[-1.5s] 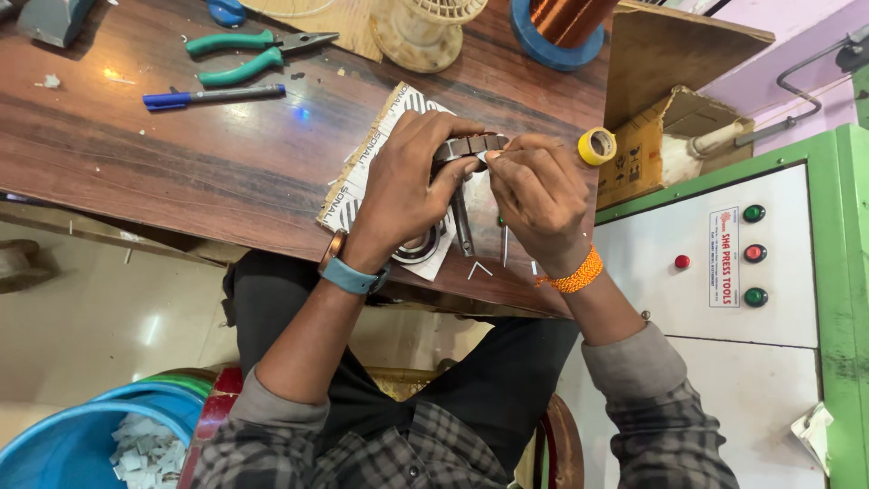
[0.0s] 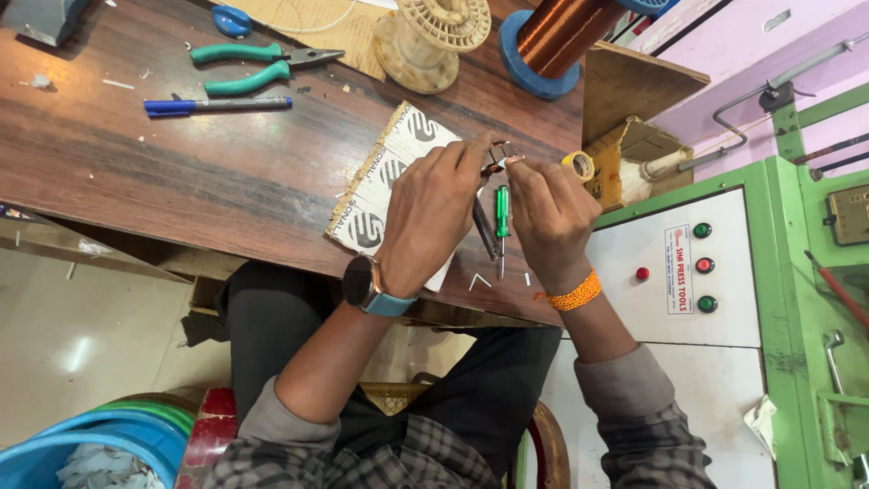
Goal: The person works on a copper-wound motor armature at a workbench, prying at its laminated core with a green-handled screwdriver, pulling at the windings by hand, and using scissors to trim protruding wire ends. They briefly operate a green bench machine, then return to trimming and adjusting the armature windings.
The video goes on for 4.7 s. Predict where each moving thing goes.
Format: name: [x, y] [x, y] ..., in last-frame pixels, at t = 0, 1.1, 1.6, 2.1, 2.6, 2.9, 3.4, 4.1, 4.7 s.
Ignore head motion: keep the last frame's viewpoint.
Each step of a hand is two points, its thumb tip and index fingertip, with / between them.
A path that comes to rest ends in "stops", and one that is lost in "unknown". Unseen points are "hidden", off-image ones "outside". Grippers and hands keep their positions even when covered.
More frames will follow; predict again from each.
copper-wound motor armature with shaft: [486, 163] [484, 188] [455, 185] [441, 189] stops
small white insulation paper piece: [504, 162] [570, 194] [555, 254] [514, 281] [476, 298] [486, 306] [490, 304] [518, 327] [508, 327]
steel scissors: hidden [547, 248] [547, 248] [547, 248] [547, 248] [546, 263] [551, 273] [509, 372] [499, 365]
left hand: [469, 178]/[488, 133] [464, 186]/[511, 141] [450, 197]/[472, 164] [471, 273]/[471, 255] [469, 299]/[474, 279] [478, 306]/[482, 298] [482, 303]/[486, 293] [511, 321]/[512, 317] [504, 320]/[501, 319]
right hand: [510, 166]/[514, 161] [579, 195]/[586, 185] [557, 256]/[577, 242] [513, 281]/[521, 276] [563, 274]/[565, 269] [563, 295]/[569, 285] [570, 323]/[579, 294] [507, 452]/[478, 399] [501, 460]/[474, 411]

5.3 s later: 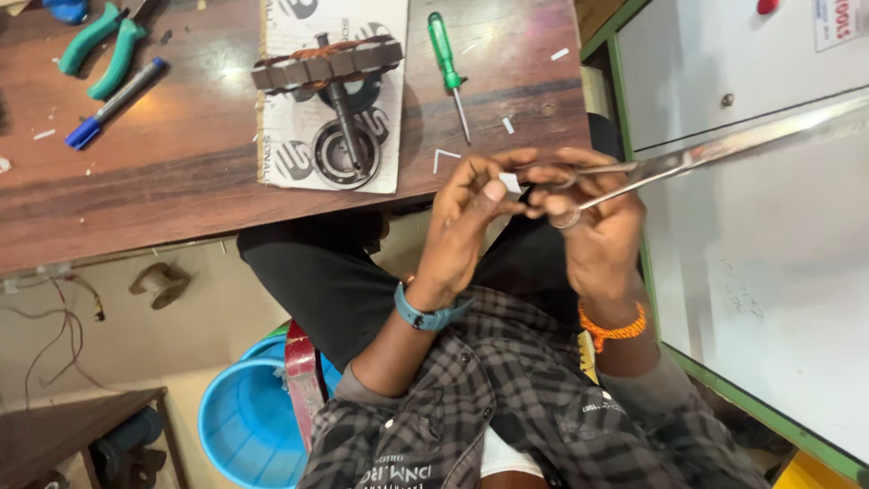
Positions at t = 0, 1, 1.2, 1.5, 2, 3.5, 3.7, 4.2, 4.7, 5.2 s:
copper-wound motor armature with shaft: [327, 65] [327, 65] [327, 65] [327, 65] [327, 65] [327, 65] [329, 57] [314, 13] [347, 37] [415, 67]
small white insulation paper piece: [509, 182] [498, 194] [495, 196] [492, 194] [488, 188] hidden hidden hidden hidden [453, 32]
steel scissors: [686, 158] [520, 236] [515, 231] [514, 231] [511, 226] [469, 81] stops
green-handled screwdriver: [449, 75] [449, 75] [449, 75] [449, 75] [449, 75] [449, 75] [449, 75] [449, 75] [449, 75] [511, 31]
left hand: [492, 183]/[500, 183] [484, 189]/[488, 179] [483, 190]/[485, 180] [479, 188]/[482, 178] [475, 181]/[477, 173] [389, 125]/[360, 95] [322, 121]/[268, 95] [354, 29]/outside [349, 62]/outside [442, 83]/outside
right hand: [554, 204]/[564, 164] [531, 332]/[495, 280] [531, 326]/[493, 277] [522, 326]/[490, 277] [520, 311]/[505, 283] [482, 28]/[488, 31] outside [396, 20]/[396, 25] [468, 14]/outside [498, 68]/[503, 2]

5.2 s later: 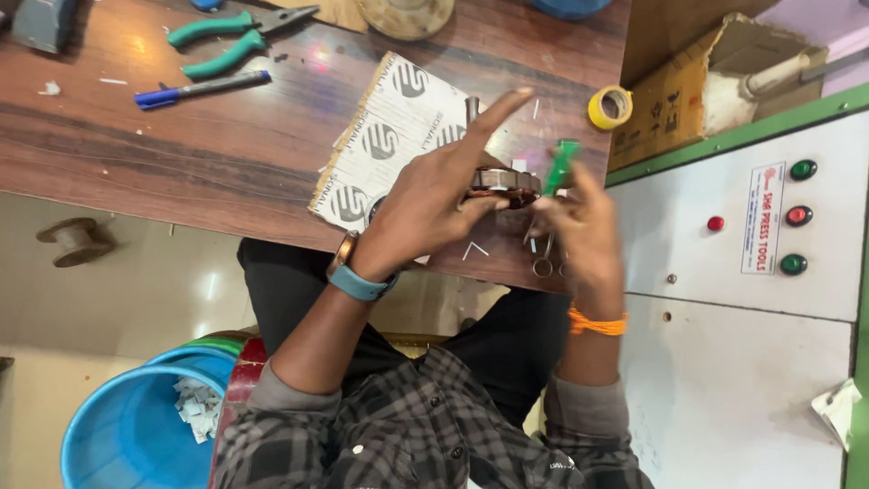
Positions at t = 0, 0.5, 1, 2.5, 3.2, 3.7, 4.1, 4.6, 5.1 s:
copper-wound motor armature with shaft: [489, 185] [501, 196] [489, 198] [480, 208] [480, 213] [476, 209] [462, 231] [467, 221] [478, 205]
small white insulation paper piece: [520, 166] [520, 166] [520, 166] [520, 166] [520, 166] [520, 166] [520, 166] [525, 191] [530, 220]
green-handled screwdriver: [554, 181] [668, 232] [601, 208] [603, 224] [562, 247] [625, 207] [557, 124] [554, 102] [554, 102]
left hand: [504, 204]/[515, 80] [511, 223]/[531, 113] [499, 220]/[505, 103] [481, 228]/[495, 183] [490, 236]/[508, 188] [479, 229]/[493, 185] [453, 250]/[474, 211] [466, 241]/[481, 199] [490, 226]/[499, 182]
right hand: [535, 202]/[553, 157] [626, 226]/[645, 205] [551, 201]/[578, 173] [563, 219]/[584, 207] [527, 234]/[543, 229] [571, 194]/[587, 186] [558, 128]/[580, 118] [504, 161]/[514, 162] [531, 215]/[547, 214]

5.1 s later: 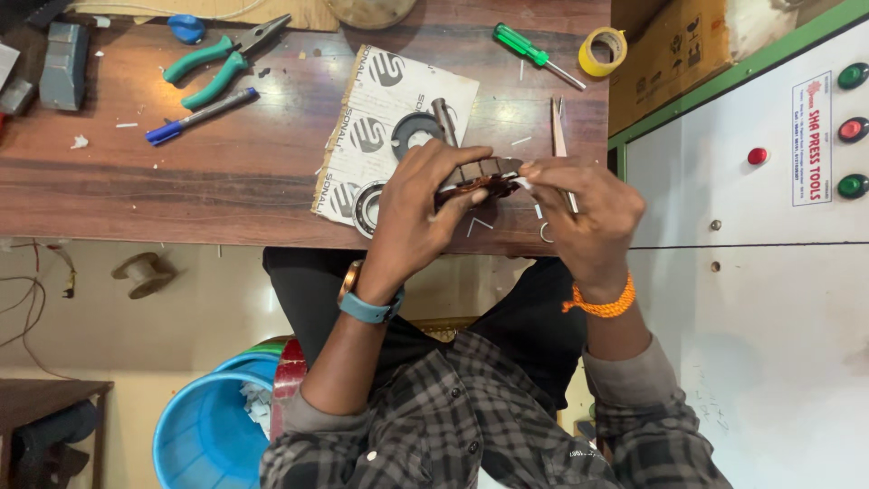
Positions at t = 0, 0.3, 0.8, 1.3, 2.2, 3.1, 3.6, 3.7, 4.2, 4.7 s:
copper-wound motor armature with shaft: [471, 177] [468, 171] [476, 172] [478, 189] [488, 177] [495, 172] [492, 167] [484, 163] [475, 172] [479, 178]
small white insulation paper piece: [523, 182] [505, 175] [504, 173] [501, 195] [520, 181] [538, 166] [596, 165] [594, 165] [515, 164] [512, 178]
left hand: [484, 195]/[484, 148] [493, 190]/[491, 140] [495, 194]/[497, 144] [492, 204]/[486, 166] [513, 192]/[506, 152] [523, 188]/[514, 143] [514, 184]/[508, 140] [501, 182]/[492, 136] [495, 193]/[483, 142] [493, 196]/[495, 150]
right hand: [524, 176]/[538, 172] [517, 169]/[519, 169] [511, 171]/[522, 169] [508, 197]/[516, 193] [532, 184]/[535, 181] [547, 169]/[545, 169] [605, 165]/[626, 159] [596, 165]/[617, 152] [523, 162]/[531, 158] [521, 180]/[524, 170]

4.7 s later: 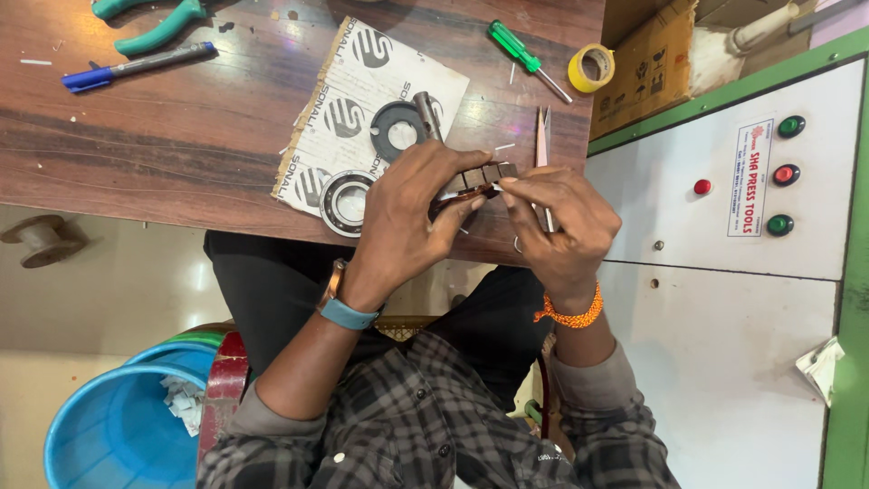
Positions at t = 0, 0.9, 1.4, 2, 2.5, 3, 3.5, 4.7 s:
copper-wound motor armature with shaft: [464, 182] [468, 184] [473, 178] [482, 170] [490, 174] [498, 169] [494, 174] [461, 180]
small white insulation paper piece: [497, 186] [489, 191] [492, 185] hidden hidden hidden hidden [559, 161]
left hand: [477, 202]/[486, 155] [478, 201]/[465, 170] [487, 195]/[473, 161] [512, 186]/[497, 146] [496, 187]/[506, 164] [511, 182]/[513, 162] [507, 178]/[507, 161] [467, 196]/[457, 165]
right hand: [506, 189]/[512, 180] [500, 194]/[506, 190] [503, 192]/[507, 184] [532, 172]/[529, 168] [546, 172]/[542, 171] [558, 164]/[552, 160] [554, 171]/[547, 164] [565, 166]/[577, 159]

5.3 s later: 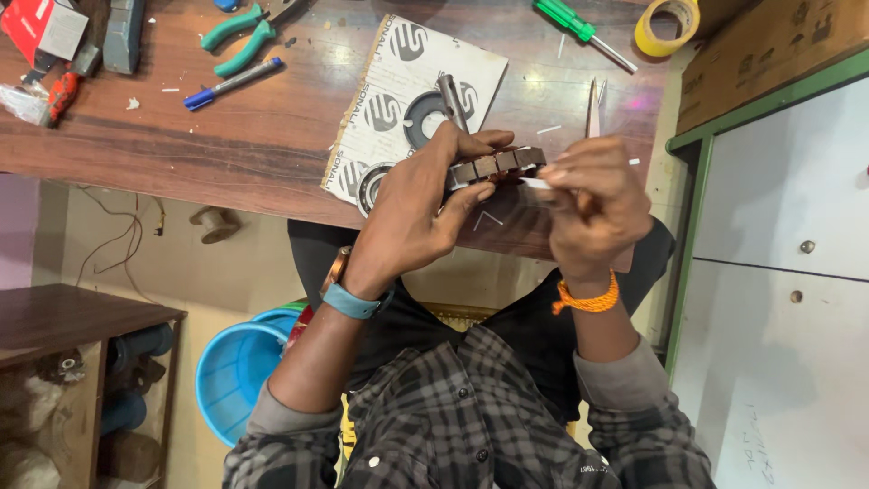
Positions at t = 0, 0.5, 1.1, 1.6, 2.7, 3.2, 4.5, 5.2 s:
copper-wound motor armature with shaft: [492, 166] [491, 166] [496, 167] [496, 164] [516, 152] [519, 160] [513, 151] [500, 159]
small white insulation paper piece: [535, 182] [529, 176] [534, 172] [522, 170] [567, 149] [572, 163] hidden [525, 168]
left hand: [490, 189]/[476, 152] [492, 188]/[479, 154] [509, 187]/[491, 148] [514, 182]/[496, 147] [542, 172]/[536, 125] [541, 183]/[547, 128] [540, 169]/[549, 109] [511, 182]/[528, 125]
right hand: [533, 178]/[555, 173] [532, 169]/[556, 167] [539, 168]/[552, 167] [533, 180]/[531, 171] [584, 148]/[570, 148] [579, 171]/[570, 164] [576, 153]/[556, 144] [530, 171]/[533, 165]

